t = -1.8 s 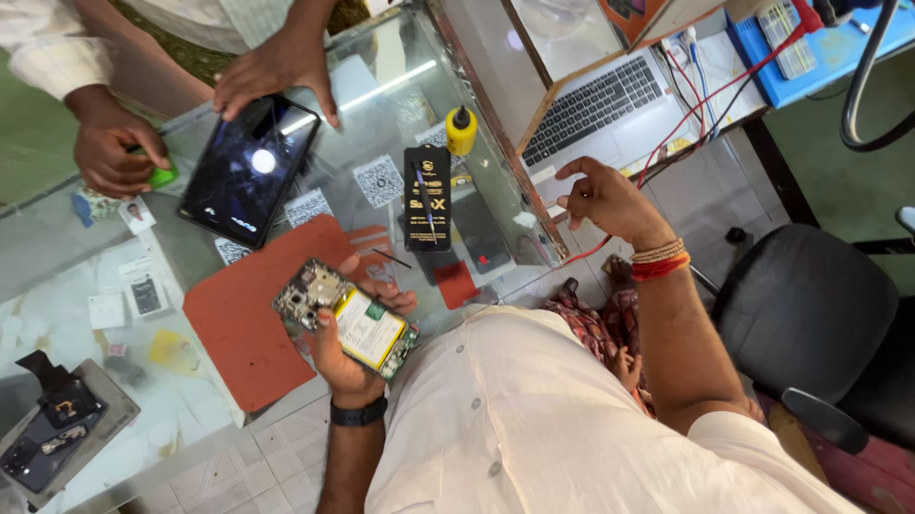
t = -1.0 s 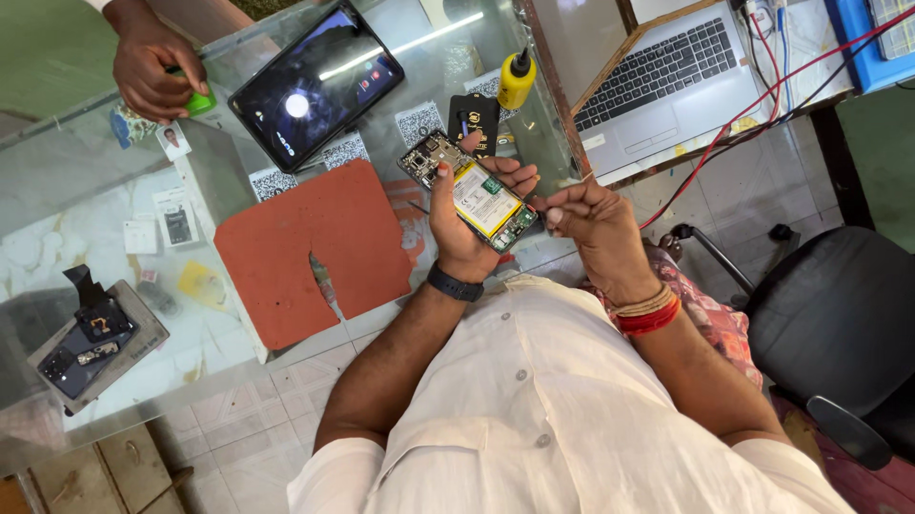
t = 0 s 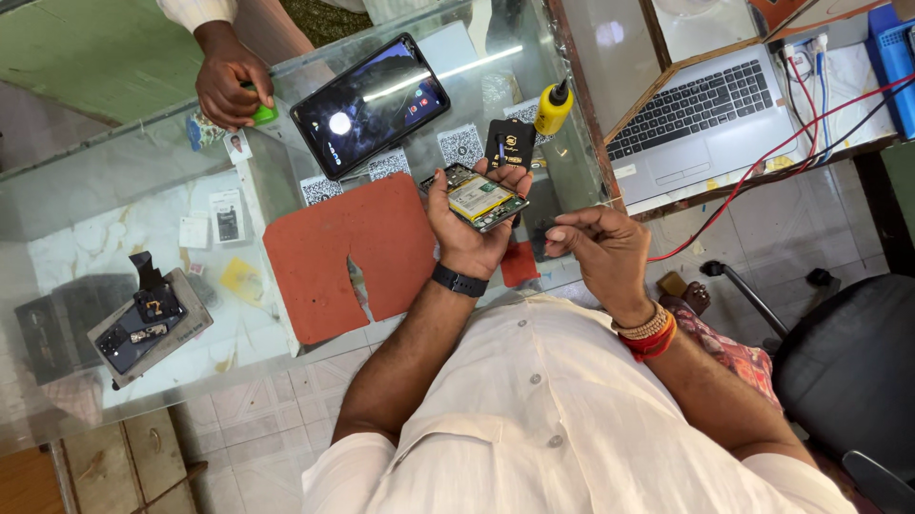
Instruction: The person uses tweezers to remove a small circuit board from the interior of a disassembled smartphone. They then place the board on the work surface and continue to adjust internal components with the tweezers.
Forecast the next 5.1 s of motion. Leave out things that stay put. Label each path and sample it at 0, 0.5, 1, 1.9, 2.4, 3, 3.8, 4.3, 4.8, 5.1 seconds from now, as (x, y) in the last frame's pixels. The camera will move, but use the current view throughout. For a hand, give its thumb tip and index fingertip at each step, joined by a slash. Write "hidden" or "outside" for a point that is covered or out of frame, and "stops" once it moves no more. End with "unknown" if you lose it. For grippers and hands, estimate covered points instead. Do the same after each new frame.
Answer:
opened smartphone with exposed battery: (475, 196) (483, 196) (484, 197) (473, 200) (480, 205) (478, 196) (473, 195) (493, 202) stops
left hand: (437, 172)/(485, 162) (444, 170)/(495, 161) (447, 172)/(493, 165) (445, 186)/(476, 151) (476, 208)/(494, 155) (456, 178)/(486, 160) (437, 173)/(483, 167) (459, 177)/(503, 171) stops
right hand: (560, 228)/(560, 218) (557, 218)/(550, 209) (557, 221)/(550, 211) (556, 220)/(552, 214) (557, 226)/(549, 225) (557, 219)/(556, 213) (566, 212)/(562, 214) stops

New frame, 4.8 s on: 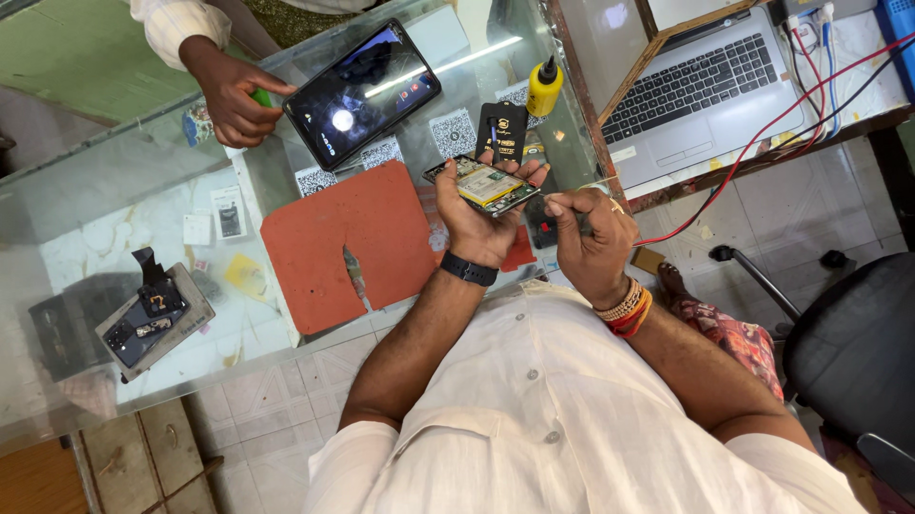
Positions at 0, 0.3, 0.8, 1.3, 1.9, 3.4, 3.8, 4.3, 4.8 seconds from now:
opened smartphone with exposed battery: (482, 184) (482, 185) (467, 182) (482, 182) (499, 187) (493, 186) (452, 191) (308, 239) (103, 292)
left hand: (447, 162)/(489, 155) (447, 163)/(490, 155) (449, 175)/(467, 130) (475, 178)/(492, 135) (499, 185)/(512, 142) (478, 173)/(494, 151) (430, 173)/(455, 155) (284, 237)/(298, 188) (84, 300)/(112, 243)
right hand: (553, 199)/(560, 199) (551, 198)/(556, 198) (553, 195)/(548, 203) (554, 210)/(563, 215) (570, 215)/(573, 225) (557, 214)/(560, 207) (551, 226)/(557, 204) (395, 239)/(400, 221) (219, 292)/(235, 275)

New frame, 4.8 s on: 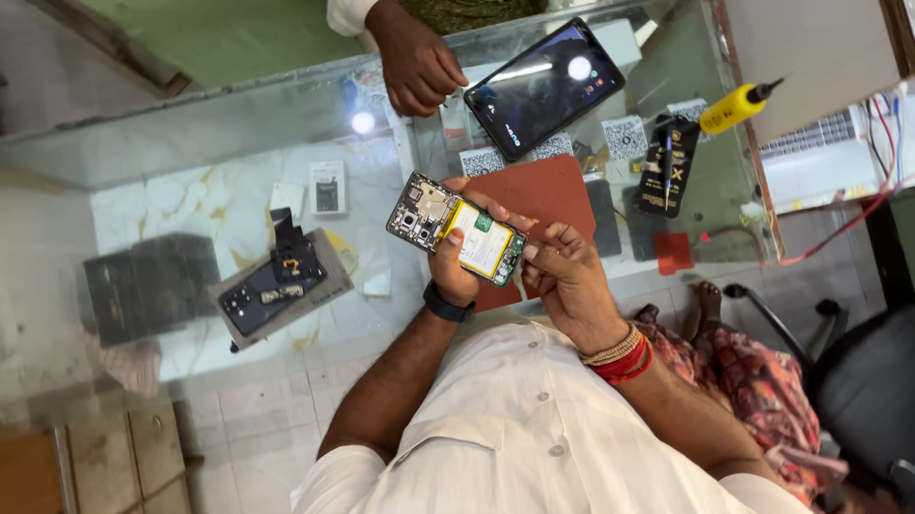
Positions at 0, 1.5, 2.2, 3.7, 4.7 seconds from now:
opened smartphone with exposed battery: (456, 228) (429, 188) (428, 228) (459, 148) (439, 171)
left hand: (454, 232)/(463, 181) (435, 190)/(436, 137) (442, 225)/(435, 178) (457, 134)/(468, 99) (437, 144)/(447, 112)
right hand: (532, 247)/(547, 232) (501, 216)/(490, 223) (501, 250)/(492, 256) (555, 201)/(550, 207) (259, 283)/(252, 281)

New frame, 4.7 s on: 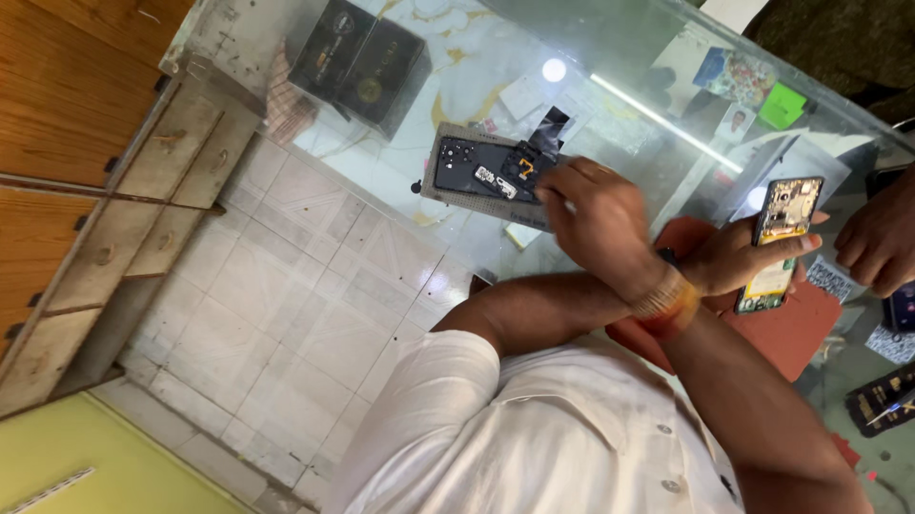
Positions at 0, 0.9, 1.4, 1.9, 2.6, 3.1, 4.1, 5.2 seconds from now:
opened smartphone with exposed battery: (779, 246) (767, 236) (758, 240) (771, 234) (760, 248) (759, 253) (763, 242) (758, 237)
blue and black precision screwdriver: (889, 410) (889, 410) (889, 410) (889, 410) (889, 410) (889, 410) (889, 410) (880, 393)
left hand: (837, 232)/(853, 204) (808, 223)/(823, 210) (787, 226)/(803, 217) (785, 200)/(816, 206) (757, 196)/(813, 243) (763, 204)/(811, 253) (762, 184)/(812, 238) (746, 189)/(804, 224)
right hand: (545, 194)/(544, 187) (496, 154)/(505, 154) (556, 223)/(568, 215) (803, 354)/(816, 377) (768, 337)/(786, 342) (755, 325)/(769, 317) (863, 354)/(871, 354) (897, 399)/(895, 390)

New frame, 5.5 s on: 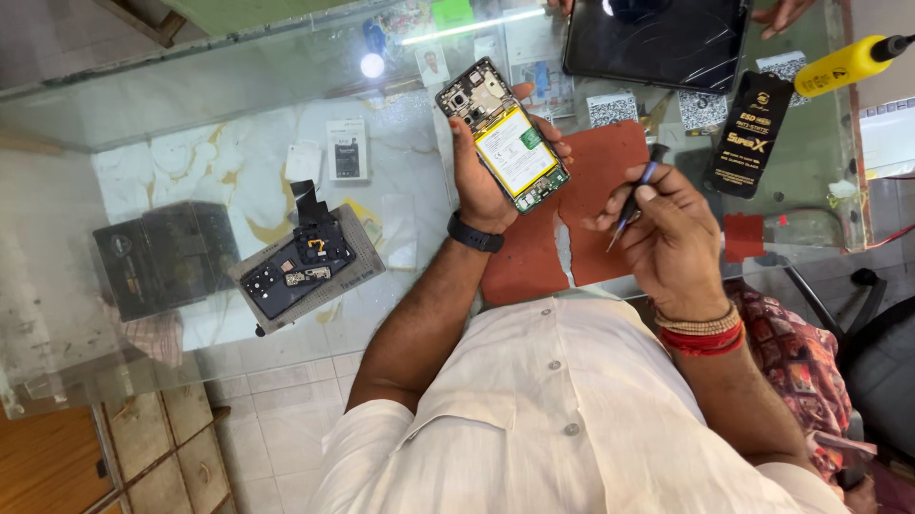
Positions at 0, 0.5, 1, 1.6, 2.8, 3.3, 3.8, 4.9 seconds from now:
opened smartphone with exposed battery: (502, 136) (503, 139) (504, 136) (514, 142) (497, 132) (496, 146) (501, 175) (591, 286)
blue and black precision screwdriver: (635, 196) (649, 196) (630, 195) (624, 179) (733, 186) (648, 208) hidden hidden
left hand: (445, 122)/(527, 86) (446, 122)/(531, 88) (445, 126)/(536, 86) (455, 120)/(555, 103) (446, 130)/(514, 97) (452, 129)/(533, 143) (458, 137)/(532, 156) (569, 266)/(638, 233)
right hand: (647, 190)/(630, 175) (624, 199)/(623, 193) (584, 199)/(595, 198) (582, 189)/(589, 187) (711, 194)/(718, 166) (643, 221)/(657, 213) (682, 322)/(697, 311) (642, 441)/(654, 430)

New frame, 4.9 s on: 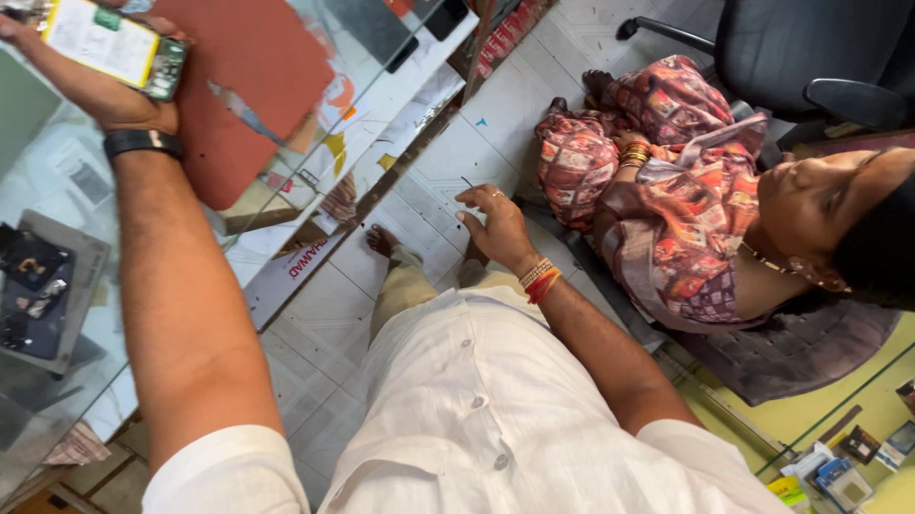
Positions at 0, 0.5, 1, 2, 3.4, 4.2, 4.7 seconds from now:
opened smartphone with exposed battery: (93, 36) (101, 14) outside outside outside outside (6, 4)

